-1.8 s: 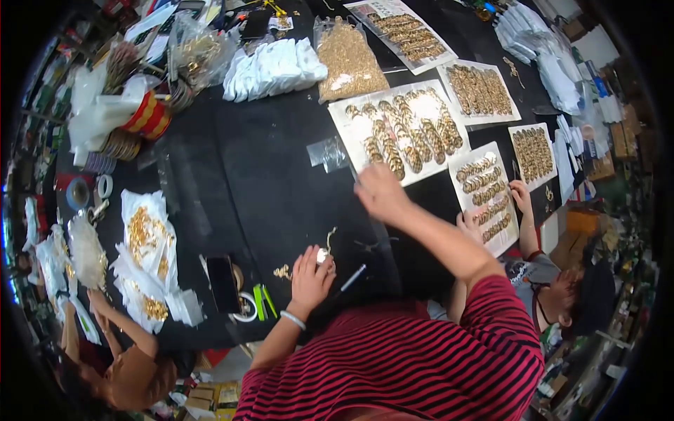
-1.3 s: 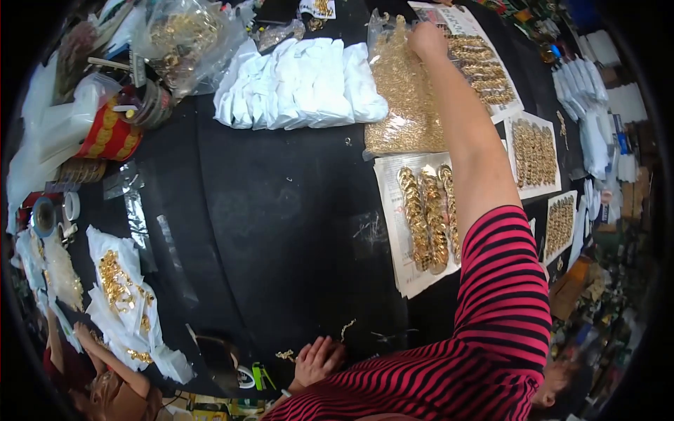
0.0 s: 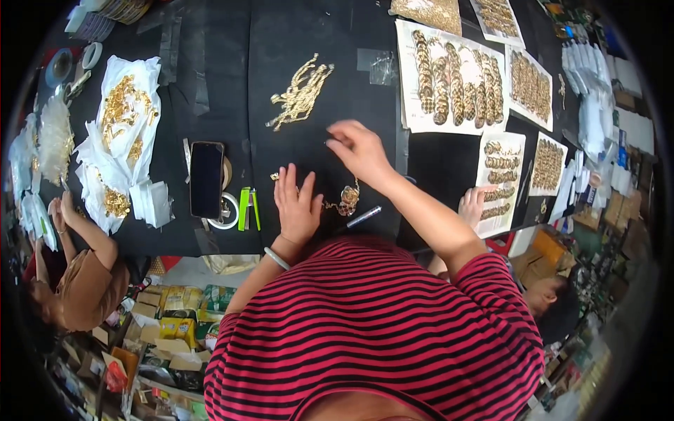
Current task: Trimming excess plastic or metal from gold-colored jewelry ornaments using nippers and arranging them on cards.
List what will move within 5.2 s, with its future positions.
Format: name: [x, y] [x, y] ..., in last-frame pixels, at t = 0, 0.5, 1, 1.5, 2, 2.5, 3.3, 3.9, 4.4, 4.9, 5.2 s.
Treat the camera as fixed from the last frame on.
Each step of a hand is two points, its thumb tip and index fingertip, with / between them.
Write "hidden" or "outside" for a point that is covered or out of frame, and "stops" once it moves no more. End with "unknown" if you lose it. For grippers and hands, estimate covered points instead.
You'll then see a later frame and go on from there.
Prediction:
blue-handled pliers: [385, 182] [382, 182] [431, 145] [427, 87] [466, 113] [469, 156] [383, 174] [370, 194] [362, 140] [353, 98] [336, 96]
bunch of gold chains: [300, 95] [303, 86] [285, 94] [292, 99] stops
single gold chain: hidden hidden hidden [300, 125] [314, 128] stops
gold and red oval pendant: hidden hidden hidden hidden hidden [422, 87] [348, 186] [346, 210] [324, 186] [317, 174] [316, 172]
left hand: [321, 200]/[319, 180] [309, 100]/[307, 96] [322, 84]/[315, 76] [336, 132]/[340, 129] [402, 113]/[403, 106] [420, 109]/[424, 101] [346, 187]/[344, 178] [346, 210]/[343, 206] [323, 185]/[323, 187] [314, 176]/[313, 176] unknown
right hand: [330, 144]/[332, 131] [385, 192]/[392, 178] [431, 149]/[423, 142] [419, 97]/[426, 91] [448, 117]/[452, 115] [450, 160]/[455, 156] [360, 188]/[367, 177] [353, 206]/[358, 198] [343, 156]/[348, 150] [345, 107]/[353, 106] [342, 112]/[349, 108]

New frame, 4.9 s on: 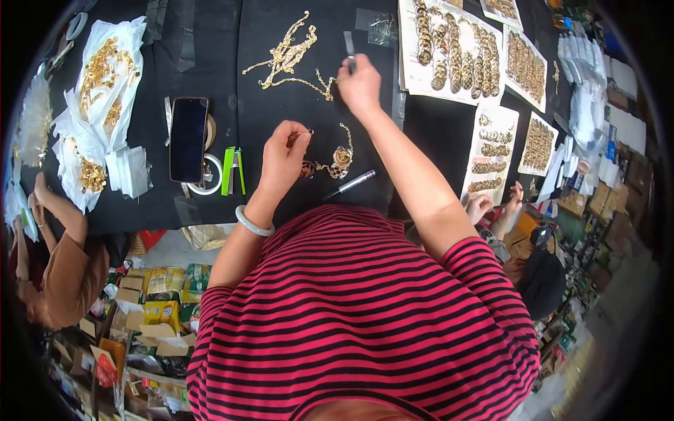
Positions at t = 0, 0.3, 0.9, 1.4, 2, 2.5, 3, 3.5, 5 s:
blue-handled pliers: [351, 57] [332, 54] [336, 49] [364, 62] [372, 68] [374, 71] [375, 74] [379, 75] [387, 79]
gold and red oval pendant: [310, 133] [309, 131] [307, 128] [311, 113] [336, 102] [338, 104] [336, 111] [337, 100] [355, 103]
right hand: [341, 66]/[349, 66] [338, 72]/[345, 68] [337, 64]/[343, 60] [343, 74]/[347, 68] [344, 93]/[353, 81] [344, 96]/[354, 82] [341, 96]/[352, 82] [342, 97]/[356, 83] [357, 104]/[364, 90]

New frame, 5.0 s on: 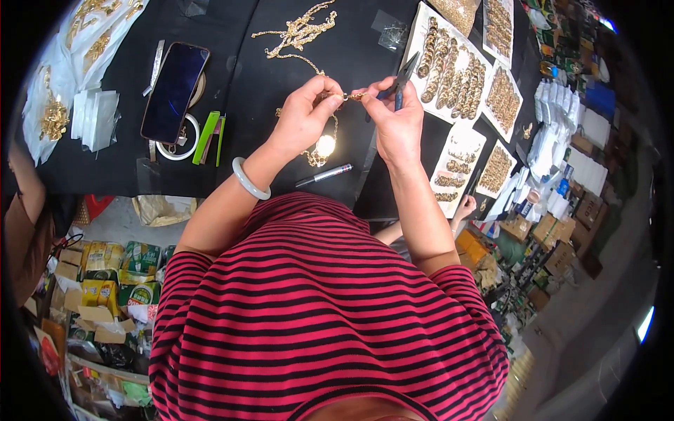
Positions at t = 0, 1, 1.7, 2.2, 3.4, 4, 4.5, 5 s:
blue-handled pliers: [401, 81] [378, 94] [336, 131] [370, 82] [446, 68] [383, 137] [425, 110] [431, 84]
single gold chain: [316, 69] [313, 67] [311, 64] [317, 71] [281, 78] [267, 76] [275, 81] [289, 91]
gold and red oval pendant: [352, 96] [338, 100] [321, 139] [301, 135] stops
left hand: [339, 100]/[339, 98] [335, 93]/[336, 92] [321, 128]/[325, 127] [298, 63]/[303, 59] [260, 101]/[260, 95] [255, 75]/[253, 68] [264, 82]/[265, 76] [275, 89]/[278, 87]
right hand: [365, 96]/[377, 85] [352, 113]/[356, 100] [344, 140]/[341, 126] [356, 89]/[363, 87] [437, 63]/[442, 68] [380, 148]/[387, 149] [415, 109]/[418, 110] [424, 87]/[430, 90]

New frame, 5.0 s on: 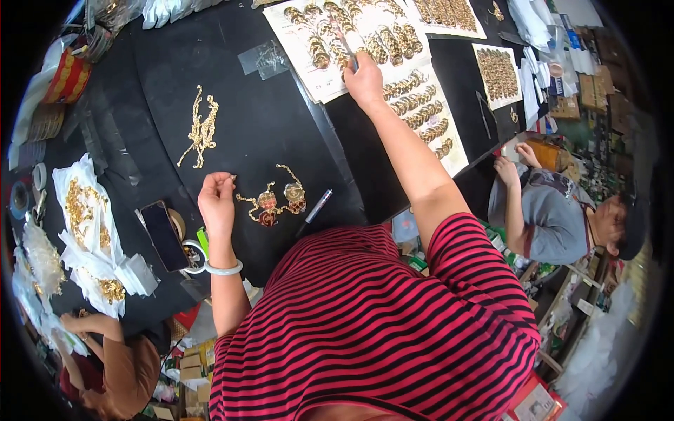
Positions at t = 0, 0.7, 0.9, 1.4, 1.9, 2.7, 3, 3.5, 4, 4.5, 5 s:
blue-handled pliers: [351, 57] [365, 69] [331, 103] [297, 162] [290, 174] [257, 153] [258, 149] [269, 151] [274, 146] [273, 160] [272, 178]
single gold chain: [233, 178] hidden hidden hidden hidden [232, 197] [232, 196] [235, 204] [242, 192] [247, 198] [251, 203]
gold and red oval pendant: [347, 74] [346, 92] [309, 135] [284, 193] [280, 195] [249, 191] [251, 191] [251, 191] [254, 194] [258, 197] [261, 200]
left hand: [228, 178]/[229, 175] [246, 174]/[247, 170] [295, 164]/[286, 155] [280, 188]/[284, 181] [237, 191]/[238, 179] [230, 186]/[226, 176] [231, 184]/[228, 176] [230, 193]/[231, 190] [248, 186]/[240, 178] [249, 196]/[249, 192] [249, 195]/[253, 190]
right hand: [348, 65]/[354, 62] [351, 83]/[355, 80] [316, 123]/[321, 115] [288, 179]/[287, 172] [286, 188]/[285, 184] [244, 186]/[249, 175] [241, 183]/[249, 172] [247, 179]/[255, 163] [253, 169]/[262, 160] [255, 181]/[264, 176] [281, 182]/[273, 172]

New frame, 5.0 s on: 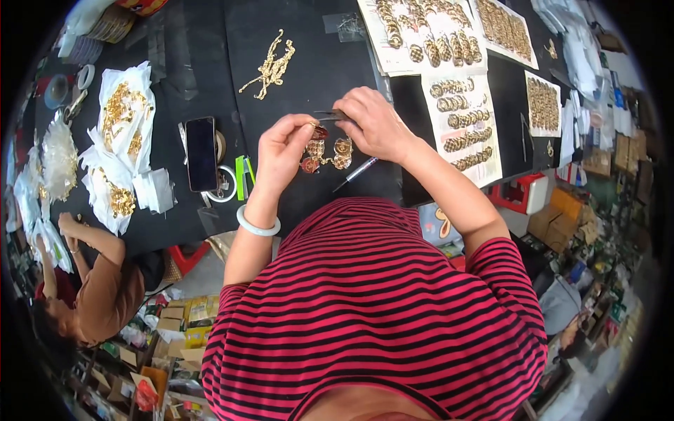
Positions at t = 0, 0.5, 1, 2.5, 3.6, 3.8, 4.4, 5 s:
blue-handled pliers: [335, 115] [331, 125] [335, 133] [430, 49] [413, 70] [377, 81] [337, 132] [299, 78]
single gold chain: hidden hidden hidden [265, 65] [285, 108] [285, 108] [285, 108] [287, 118]
gold and red oval pendant: [318, 133] [317, 142] [321, 154] [340, 139] stops
gold and red oval pendant: hidden hidden [414, 51] [414, 54] [381, 89] [361, 114] [329, 148] [279, 151]
left hand: [308, 126]/[313, 122] [310, 130]/[315, 128] [314, 138]/[317, 142] [255, 73]/[256, 75] [340, 103]/[337, 87] [355, 113]/[355, 102] [330, 140]/[332, 140] [275, 142]/[280, 143]
right hand: [342, 122]/[339, 108] [345, 129]/[336, 115] [342, 135]/[331, 119] [421, 48]/[426, 54] [393, 84]/[398, 74] [362, 107]/[364, 93] [335, 135]/[336, 128] [300, 91]/[306, 84]

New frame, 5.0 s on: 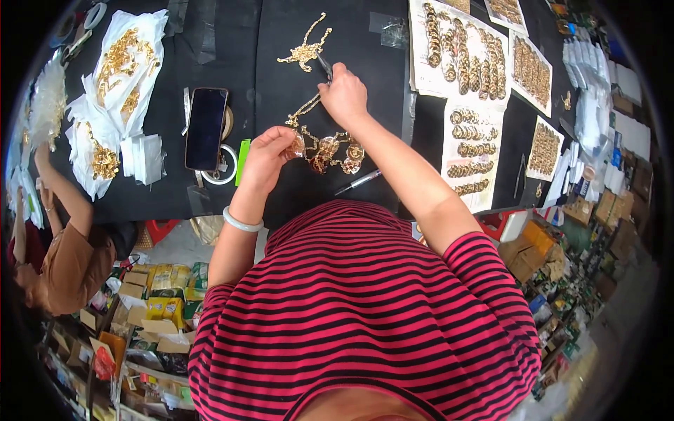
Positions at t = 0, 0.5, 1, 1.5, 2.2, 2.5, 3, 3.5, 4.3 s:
blue-handled pliers: [326, 68] [316, 73] [333, 104] [336, 107] [334, 121] [322, 125] [327, 130] [307, 103] [344, 10]
bunch of gold chains: [305, 51] [305, 51] [305, 51] [305, 51] [305, 51] [305, 51] [305, 51] [305, 51] [333, 35]
single gold chain: [304, 108] [304, 108] [308, 107] [312, 107] [315, 103] [313, 104] [317, 103] [309, 122] hidden
gold and red oval pendant: [295, 145] [304, 141] [308, 132] [313, 143] [315, 149] [307, 142] [317, 147] [332, 160] [362, 134]
left hand: [289, 132]/[295, 135] [298, 130]/[303, 133] [301, 124]/[304, 125] [309, 132]/[313, 133] [307, 137]/[311, 137] [302, 126]/[300, 121] [310, 135]/[309, 129] [335, 165]/[336, 163] [351, 157]/[365, 144]
right hand: [324, 83]/[333, 77] [323, 84]/[325, 75] [316, 122]/[324, 114] [320, 127]/[326, 118] [328, 144]/[328, 130] [328, 138]/[331, 126] [336, 140]/[333, 127] [327, 106]/[321, 99] [338, 30]/[339, 26]

